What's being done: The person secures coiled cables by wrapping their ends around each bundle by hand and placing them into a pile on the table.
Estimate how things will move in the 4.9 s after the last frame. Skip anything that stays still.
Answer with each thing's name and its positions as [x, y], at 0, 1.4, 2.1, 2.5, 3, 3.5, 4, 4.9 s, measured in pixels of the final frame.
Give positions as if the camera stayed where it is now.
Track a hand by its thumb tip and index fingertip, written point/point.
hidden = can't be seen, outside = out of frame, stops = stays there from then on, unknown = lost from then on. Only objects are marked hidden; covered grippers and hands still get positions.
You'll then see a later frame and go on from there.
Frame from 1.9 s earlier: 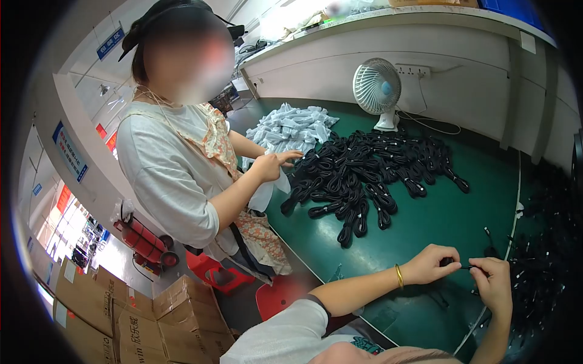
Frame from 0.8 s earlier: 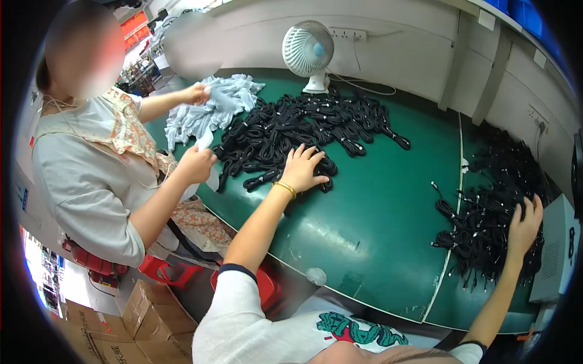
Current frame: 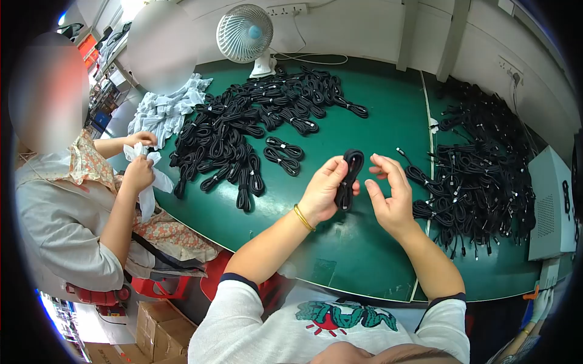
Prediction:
coiled black cable: [348, 179] [356, 189] [350, 185] [357, 189] [355, 198] [351, 201] [346, 209] [357, 205]
left hand: [343, 160]/[350, 164] [354, 177]/[358, 180] [356, 181]/[353, 176] [361, 182]/[362, 183] [365, 195]/[363, 198] [362, 201]/[360, 200] [354, 211]/[354, 211] [366, 205]/[359, 209]
right hand: [368, 183]/[374, 157] [364, 185]/[367, 180] [358, 194]/[362, 186] [368, 194]/[366, 186] [386, 174]/[389, 175] [366, 198]/[368, 198] [377, 196]/[377, 198] [384, 196]/[385, 195]

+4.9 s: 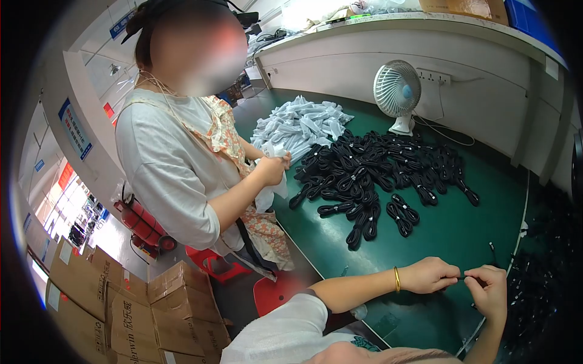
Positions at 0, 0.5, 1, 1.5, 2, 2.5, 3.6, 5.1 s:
coiled black cable: [448, 278] [443, 274] [434, 251] [442, 248] [441, 246] [442, 247] [452, 243] hidden
left hand: [454, 280]/[447, 282] [451, 269]/[446, 272] [425, 214]/[437, 222] [452, 251]/[460, 245] [452, 251]/[455, 240] [454, 255]/[454, 243] [455, 257]/[459, 249] [419, 224]/[425, 208]
right hand: [470, 277]/[471, 277] [461, 266]/[462, 263] [437, 280]/[448, 267] [455, 265]/[456, 261] [455, 268]/[461, 259] [455, 265]/[461, 258] [453, 263]/[454, 260] [558, 255]/[558, 258]

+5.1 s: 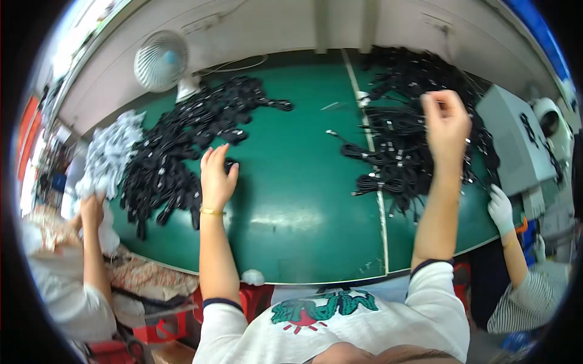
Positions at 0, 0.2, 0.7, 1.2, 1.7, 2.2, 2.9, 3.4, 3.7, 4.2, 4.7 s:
coiled black cable: hidden [232, 164] [280, 178] [293, 174] [293, 170] [291, 177] [281, 189] [288, 199] [275, 196] [272, 194] [273, 170]
coiled black cable: [231, 167] [210, 172] [223, 186] [238, 202] stops
left hand: [235, 168]/[230, 150] [230, 176]/[233, 158] [275, 186]/[273, 168] [290, 187]/[288, 171] [295, 182]/[293, 167] [298, 187]/[294, 175] [297, 199]/[286, 188] [303, 207]/[299, 198] [293, 193]/[294, 196] [274, 172]/[279, 174] [284, 182]/[278, 159]
right hand: [422, 98]/[425, 101] [406, 107]/[416, 95] [304, 189]/[304, 168] [304, 165]/[304, 159] [293, 176]/[301, 162] [317, 151]/[322, 147] [304, 182]/[310, 185] [312, 180]/[318, 182] [304, 183]/[305, 182] [293, 174]/[293, 169] [288, 186]/[284, 167]

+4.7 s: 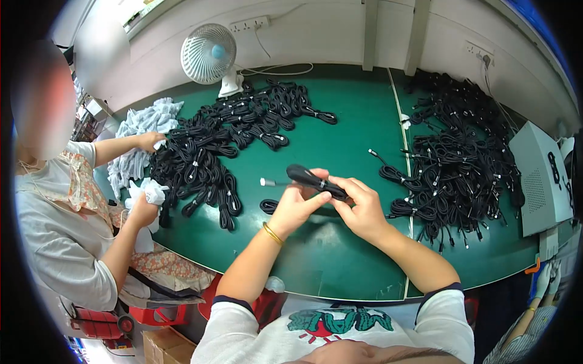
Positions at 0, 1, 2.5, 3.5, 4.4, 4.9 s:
coiled black cable: [316, 182] [329, 203] [310, 202] [343, 204] [322, 202] [336, 214]
left hand: [326, 196]/[322, 172] [337, 213]/[338, 182] [329, 201]/[330, 206] [341, 213]/[339, 203] [331, 192]/[330, 192] [335, 201]/[333, 199]
right hand: [330, 201]/[329, 182] [339, 199]/[340, 192] [339, 206]/[342, 205] [345, 204]/[344, 194] [336, 199]/[332, 200] [370, 177]/[375, 179]

